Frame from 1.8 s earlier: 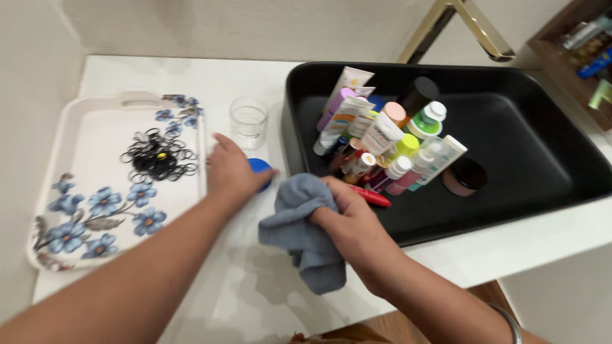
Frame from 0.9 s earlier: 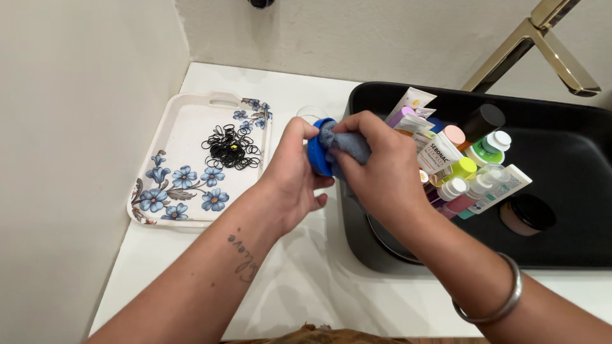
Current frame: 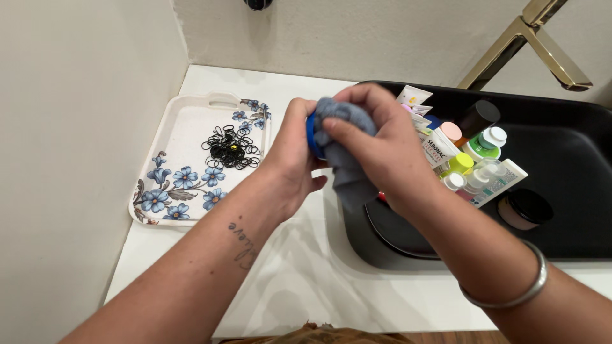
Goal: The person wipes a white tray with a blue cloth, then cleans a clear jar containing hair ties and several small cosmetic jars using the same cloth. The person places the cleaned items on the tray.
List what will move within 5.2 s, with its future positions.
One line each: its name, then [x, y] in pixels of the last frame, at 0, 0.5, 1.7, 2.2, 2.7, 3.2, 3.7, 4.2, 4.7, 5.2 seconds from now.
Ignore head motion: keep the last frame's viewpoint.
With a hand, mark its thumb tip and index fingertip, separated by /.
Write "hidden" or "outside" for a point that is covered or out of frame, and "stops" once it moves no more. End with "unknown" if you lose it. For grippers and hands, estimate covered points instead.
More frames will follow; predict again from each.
blue cloth: [346, 148] [341, 154] [298, 122] [308, 231] stops
blue jar lid: [314, 134] [296, 130] [279, 138] [307, 165] [296, 172] stops
clear plastic jar: [312, 119] [312, 119] [312, 119] [312, 119] [312, 124] [297, 108] [218, 151] stops
white floral tray: [203, 160] [203, 160] [203, 160] [203, 160] [207, 159] [227, 191] [243, 209] stops
bunch of black hair ties: [230, 149] [230, 149] [230, 149] [230, 149] [230, 149] [230, 149] [230, 149] [264, 190] [274, 188] [272, 190]
left hand: [313, 103]/[337, 129] [303, 107]/[314, 120] [277, 131]/[296, 132] [311, 189]/[310, 188] [267, 191]/[241, 164] [289, 244]/[254, 208] [302, 259]/[271, 223] [259, 224]/[243, 202] [260, 209]/[251, 189] [256, 208]/[248, 189]
right hand: [329, 122]/[335, 105] [345, 119]/[337, 133] [297, 128]/[293, 105] [316, 250]/[309, 231] [321, 131]/[319, 110] [309, 112]/[305, 110] [238, 165]/[224, 155] [271, 207]/[273, 177] [284, 174]/[282, 165] [238, 146]/[227, 141]

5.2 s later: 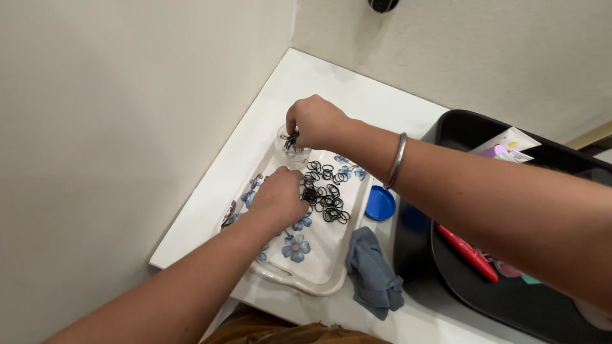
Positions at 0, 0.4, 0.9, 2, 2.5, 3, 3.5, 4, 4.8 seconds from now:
bunch of black hair ties: [321, 193] [324, 191] [318, 201] [297, 147] [298, 156] stops
left hand: [302, 206]/[299, 184] [305, 204]/[303, 185] [299, 209]/[302, 200] [297, 139]/[285, 130] [277, 159]/[275, 153] [305, 240]/[303, 205] [313, 213]/[320, 213] [315, 208]/[312, 200] [285, 143]/[290, 136]
right hand: [302, 140]/[294, 132] [336, 149]/[332, 144] [330, 223]/[311, 195] [307, 128]/[303, 125] [352, 151]/[338, 142] [340, 239]/[325, 220] [335, 219]/[331, 215] [311, 133]/[305, 130] [320, 231]/[312, 222]

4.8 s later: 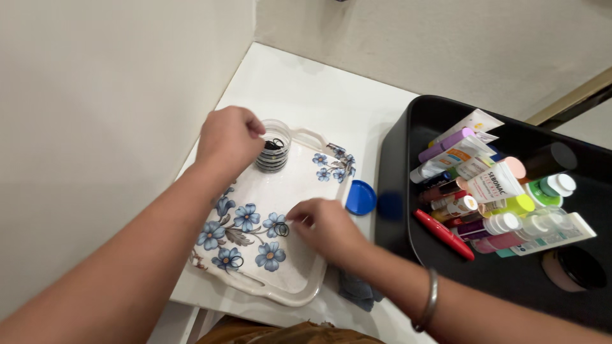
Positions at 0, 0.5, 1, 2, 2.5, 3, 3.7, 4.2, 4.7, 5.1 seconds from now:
blue jar lid: [360, 198] [360, 198] [360, 198] [360, 198] [360, 198] [360, 198] [345, 199] [342, 164] [356, 109] [372, 142]
clear plastic jar: [273, 147] [273, 147] [273, 147] [273, 147] [273, 147] [273, 147] [273, 147] [232, 107] [297, 123] [335, 153]
white floral tray: [275, 215] [275, 215] [275, 215] [275, 215] [275, 215] [271, 218] [242, 170] [236, 166] stops
bunch of black hair ties: [273, 154] [273, 154] [273, 154] [273, 154] [273, 154] [273, 154] [273, 154] [234, 116] [293, 127] [323, 168]
left hand: [253, 142]/[259, 135] [237, 213]/[242, 203] [287, 238]/[289, 226] [272, 134]/[265, 123] [253, 199]/[252, 189] [275, 238]/[261, 197] [261, 223]/[238, 158] [256, 142]/[207, 114] [305, 147]/[285, 109] [338, 146]/[316, 120]
right hand: [298, 228]/[289, 219] [238, 258]/[241, 256] [308, 232]/[312, 221] [288, 127]/[287, 125] [307, 231]/[309, 230] [286, 138]/[285, 137] [350, 227]/[352, 182] [335, 188]/[339, 145] [360, 112]/[365, 113] [377, 165]/[362, 111]

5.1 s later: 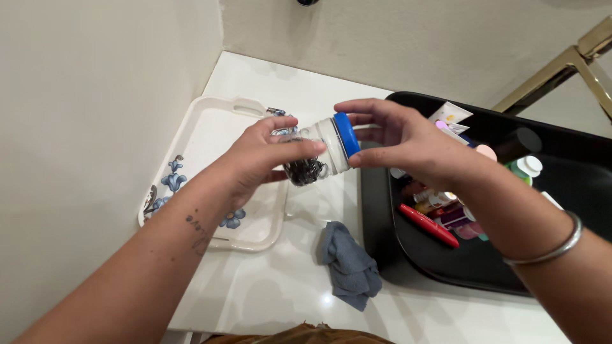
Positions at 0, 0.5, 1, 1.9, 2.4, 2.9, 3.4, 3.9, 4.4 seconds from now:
blue cloth: [349, 266] [349, 266] [349, 266] [342, 201] [331, 130] [341, 166] [385, 132] [365, 176] [458, 248]
blue jar lid: [346, 139] [355, 162] [336, 154] [309, 162] [347, 183] [346, 120] [285, 129] [301, 104] [332, 121]
clear plastic jar: [314, 153] [321, 154] [303, 142] [277, 169] [317, 177] [323, 126] [322, 136] [336, 117] [334, 139]
bunch of black hair ties: [304, 168] [308, 145] [298, 146] [274, 178] [312, 180] [320, 133] [322, 142] [333, 128] [335, 139]
left hand: [316, 146]/[294, 123] [331, 166]/[319, 110] [296, 104]/[305, 127] [257, 141]/[279, 166] [299, 133]/[317, 161] [303, 110]/[302, 128] [308, 107]/[330, 144] [336, 97]/[340, 119] [342, 148]/[318, 128]
right hand: [355, 161]/[337, 111] [364, 126]/[343, 175] [348, 144]/[339, 145] [353, 195]/[366, 165] [338, 98]/[318, 115] [382, 148]/[355, 141] [382, 125]/[390, 103] [359, 154]/[363, 148] [464, 232]/[455, 230]

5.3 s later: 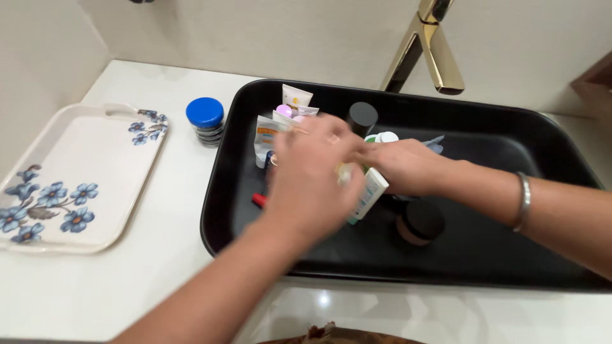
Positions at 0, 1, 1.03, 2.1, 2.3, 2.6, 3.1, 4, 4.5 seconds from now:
blue cloth: [432, 145] [475, 110] [488, 108] [203, 127] [208, 133] [64, 161] [115, 137] [217, 71] [212, 101]
yellow cosmetic jar: hidden [379, 160] [383, 157] [254, 171] [224, 154] [174, 130] [160, 159] [227, 120] [206, 122]
yellow jar lid: hidden [380, 151] [384, 147] [262, 140] [234, 138] [181, 117] [175, 149] [227, 95] [204, 103]
left hand: [353, 168]/[359, 154] [384, 223]/[393, 194] [386, 221]/[393, 193] [243, 115]/[286, 123] [204, 115]/[246, 121] [162, 118]/[201, 119] [134, 111]/[192, 129] [201, 93]/[211, 84] [243, 119]/[176, 92]
right hand: [372, 188]/[346, 161] [397, 182]/[361, 134] [405, 180]/[369, 130] [243, 138]/[229, 115] [225, 101]/[229, 86] [136, 193]/[119, 161] [132, 83]/[147, 103] [269, 67]/[234, 81] [250, 90]/[227, 94]

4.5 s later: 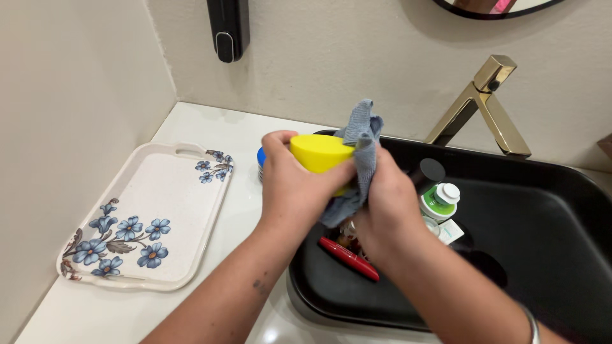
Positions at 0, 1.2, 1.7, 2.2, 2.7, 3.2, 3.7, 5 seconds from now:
blue cloth: [360, 153] [352, 177] [366, 101] [160, 173] [205, 188] [204, 311] stops
yellow cosmetic jar: [322, 164] [331, 126] [285, 142] [269, 199] [181, 174] [205, 200] [217, 204] [190, 218]
yellow jar lid: [322, 148] [344, 109] [289, 121] [232, 139] [183, 155] [207, 185] [211, 189] [252, 222]
left hand: [359, 164]/[290, 136] [357, 154]/[318, 98] [239, 107]/[293, 113] [232, 127]/[269, 126] [145, 156]/[183, 140] [173, 167]/[218, 173] [194, 169]/[230, 174] [160, 191]/[199, 198]
right hand: [373, 140]/[344, 141] [360, 128]/[319, 126] [340, 123]/[339, 103] [214, 151]/[205, 140] [236, 182]/[250, 194] [188, 180]/[239, 173] [168, 213]/[191, 170] [244, 225]/[266, 205]

